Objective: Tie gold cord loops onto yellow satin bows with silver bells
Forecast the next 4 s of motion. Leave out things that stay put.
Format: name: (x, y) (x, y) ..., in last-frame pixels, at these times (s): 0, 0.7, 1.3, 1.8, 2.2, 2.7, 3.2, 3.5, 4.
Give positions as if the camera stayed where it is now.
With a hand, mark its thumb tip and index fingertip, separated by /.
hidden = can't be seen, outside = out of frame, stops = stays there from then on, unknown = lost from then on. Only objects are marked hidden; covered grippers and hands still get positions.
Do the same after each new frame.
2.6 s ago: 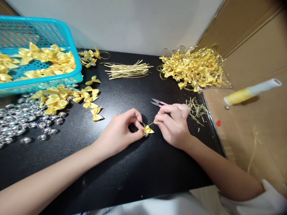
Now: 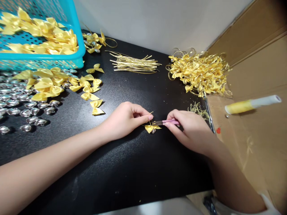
pink-handled thread snips: (165, 122) (183, 114) (224, 108) (165, 123) (164, 125) (164, 126) (203, 107) (224, 116) (182, 125)
left hand: (154, 118)/(152, 123) (154, 118)/(151, 123) (197, 112)/(194, 98) (143, 126)/(143, 125) (144, 125)/(144, 128) (144, 125)/(144, 127) (143, 125)/(143, 124) (143, 123)/(140, 120) (153, 132)/(147, 129)
right hand: (167, 122)/(171, 126) (185, 115)/(185, 116) (222, 110)/(217, 106) (166, 124)/(165, 127) (165, 125)/(166, 129) (165, 125)/(167, 129) (202, 110)/(200, 109) (221, 118)/(222, 118) (185, 126)/(179, 127)

